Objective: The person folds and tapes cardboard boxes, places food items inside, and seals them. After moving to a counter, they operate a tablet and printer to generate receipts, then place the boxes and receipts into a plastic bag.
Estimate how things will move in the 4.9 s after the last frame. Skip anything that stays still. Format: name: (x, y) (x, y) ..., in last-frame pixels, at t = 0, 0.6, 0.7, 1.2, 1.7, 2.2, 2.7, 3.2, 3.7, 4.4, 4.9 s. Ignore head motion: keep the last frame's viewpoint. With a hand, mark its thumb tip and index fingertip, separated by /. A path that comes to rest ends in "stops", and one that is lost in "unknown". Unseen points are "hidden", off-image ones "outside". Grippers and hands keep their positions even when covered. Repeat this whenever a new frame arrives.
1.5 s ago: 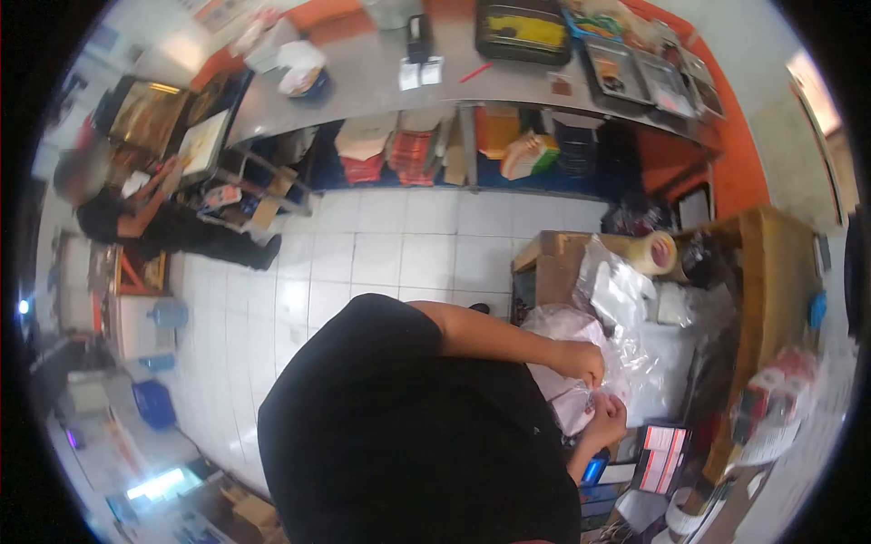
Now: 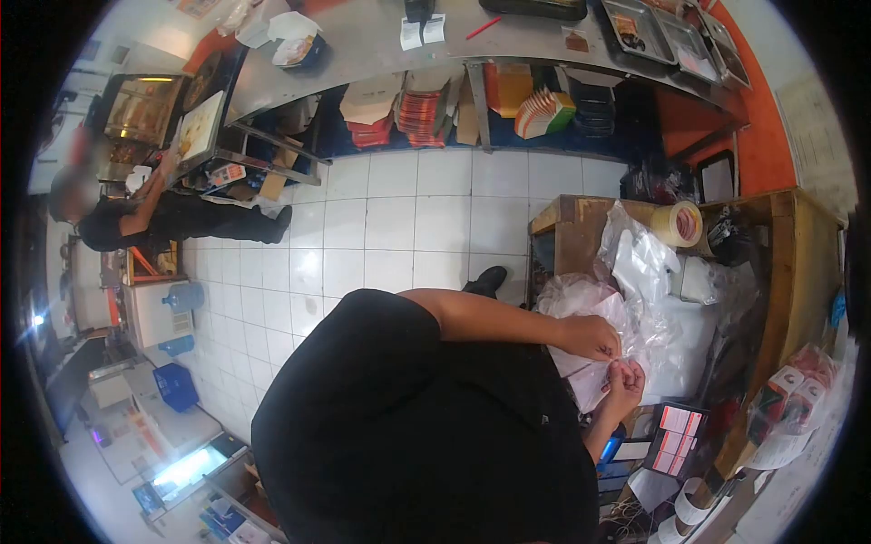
pink boxes in a clear plastic bag: (582, 340) (581, 334) (588, 336) (604, 355) stops
white printed receipt: (694, 500) (694, 500) (694, 500) (694, 500) (693, 498) (554, 430) (547, 415) (530, 410) (559, 412) (577, 345) (571, 342)
left hand: (607, 363)/(609, 359) (603, 359)/(612, 363) (603, 358)/(613, 363) (620, 373)/(625, 369) (620, 408)/(626, 404) (554, 431)/(558, 429) (550, 413)/(552, 416) (544, 410)/(539, 407) (578, 401)/(575, 398) (588, 330)/(601, 325) (582, 258)/(590, 248)
right hand: (616, 364)/(631, 360) (610, 363)/(624, 357) (613, 363)/(624, 358) (652, 400)/(660, 397) (674, 503)/(677, 505) (563, 445)/(565, 439) (562, 436)/(558, 432) (515, 421)/(509, 420) (537, 417)/(530, 415) (550, 353)/(543, 358) (595, 357)/(620, 368)

